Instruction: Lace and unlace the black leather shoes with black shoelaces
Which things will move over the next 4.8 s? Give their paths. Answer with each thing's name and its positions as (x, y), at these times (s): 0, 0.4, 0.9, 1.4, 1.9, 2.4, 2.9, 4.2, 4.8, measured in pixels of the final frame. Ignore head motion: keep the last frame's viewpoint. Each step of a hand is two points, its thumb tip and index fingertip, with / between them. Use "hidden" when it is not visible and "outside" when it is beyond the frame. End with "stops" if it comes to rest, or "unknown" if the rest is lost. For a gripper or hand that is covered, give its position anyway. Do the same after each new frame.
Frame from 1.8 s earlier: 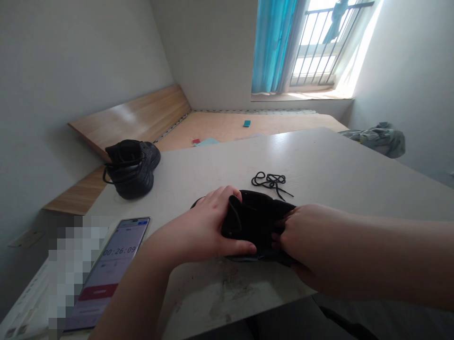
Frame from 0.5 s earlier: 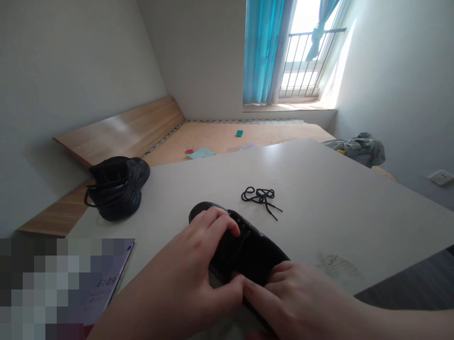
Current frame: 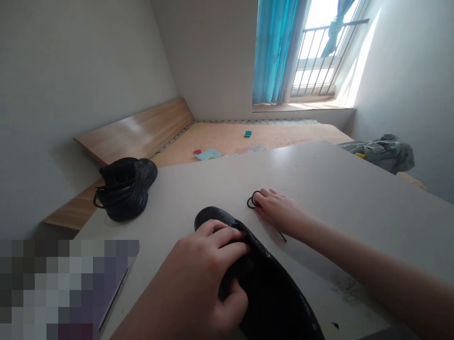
black shoelace: (255, 201) (256, 203) (220, 193) (257, 200) (241, 197) (249, 195) (246, 200) (185, 180) (221, 191)
left hand: (235, 282)/(255, 262) (220, 205)/(228, 206) (193, 189)/(195, 189) (216, 207)/(213, 186) (228, 213)/(232, 202) (232, 214)/(236, 201) (231, 213)/(227, 222) (28, 204)/(103, 215) (245, 239)/(243, 232)
right hand: (256, 209)/(256, 208) (249, 196)/(253, 205) (255, 162)/(260, 179) (280, 159)/(281, 163) (243, 207)/(247, 205) (252, 190)/(266, 194) (262, 187)/(273, 189) (297, 161)/(302, 166) (270, 181)/(272, 179)

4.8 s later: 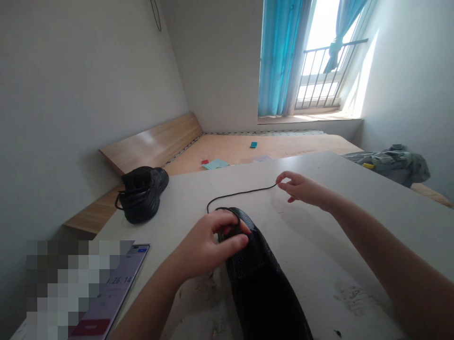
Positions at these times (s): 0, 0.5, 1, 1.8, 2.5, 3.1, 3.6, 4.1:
black leather shoe: (262, 278) (262, 278) (263, 277) (262, 268) (262, 268) (260, 269) (255, 284) (254, 281)
left hand: (246, 237)/(245, 232) (251, 241)/(259, 242) (250, 237)/(257, 246) (250, 236)/(258, 236) (254, 234)/(253, 237) (244, 210)/(242, 218) (186, 206)/(175, 233) (190, 208)/(183, 234)
right hand: (271, 188)/(274, 186) (256, 210)/(272, 220) (254, 207)/(250, 214) (264, 234)/(276, 237) (255, 231)/(270, 237) (243, 223)/(252, 245) (227, 256)/(227, 246) (234, 254)/(229, 245)

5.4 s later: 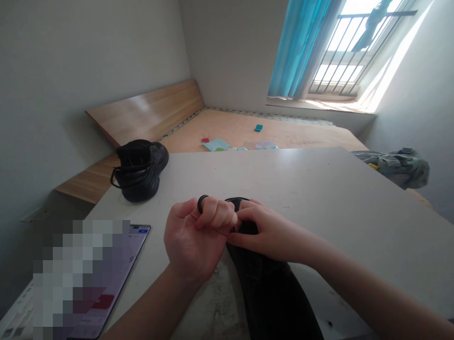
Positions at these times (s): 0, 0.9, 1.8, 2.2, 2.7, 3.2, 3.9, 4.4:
black shoelace: (220, 200) (220, 205) (234, 202) (235, 199) (239, 199) (235, 198) (237, 198) (238, 200)
left hand: (204, 196)/(196, 229) (225, 236)/(209, 246) (244, 217)/(241, 217) (245, 222)/(247, 235) (245, 211)/(250, 229) (243, 215)/(243, 232) (243, 214)/(238, 238) (215, 206)/(217, 200)
right hand: (228, 239)/(239, 239) (238, 225)/(240, 239) (249, 207)/(256, 220) (245, 216)/(252, 227) (258, 200)/(248, 189) (245, 213)/(242, 214) (245, 219)/(236, 212) (257, 202)/(246, 218)

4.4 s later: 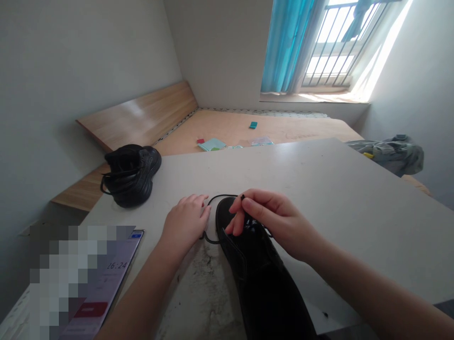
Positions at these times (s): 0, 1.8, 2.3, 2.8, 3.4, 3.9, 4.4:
black leather shoe: (261, 272) (265, 274) (267, 280) (267, 280) (266, 280) (259, 274) (259, 274)
black shoelace: (221, 197) hidden hidden (242, 172) (250, 166) (247, 177) (229, 195)
left hand: (208, 205)/(210, 200) (233, 214)/(250, 211) (253, 233)/(259, 220) unknown

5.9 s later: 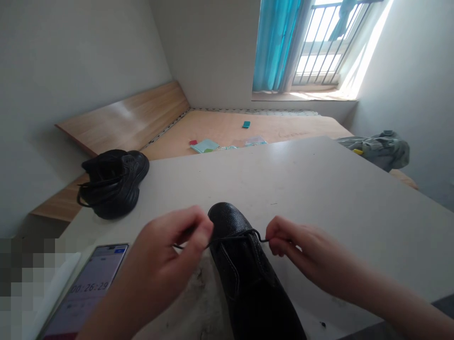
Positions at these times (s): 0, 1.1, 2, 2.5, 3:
black leather shoe: (252, 278) (252, 278) (253, 287) stops
black shoelace: (255, 235) (267, 252) (203, 250) (223, 253) (221, 253)
left hand: (220, 234)/(213, 248) (242, 237)/(235, 250) (201, 223)/(194, 251) (218, 249)/(207, 271) (220, 251)/(202, 282)
right hand: (273, 236)/(272, 243) (250, 264)/(244, 247) (239, 253)/(228, 262) (235, 259)/(225, 265) (232, 248)/(231, 256)

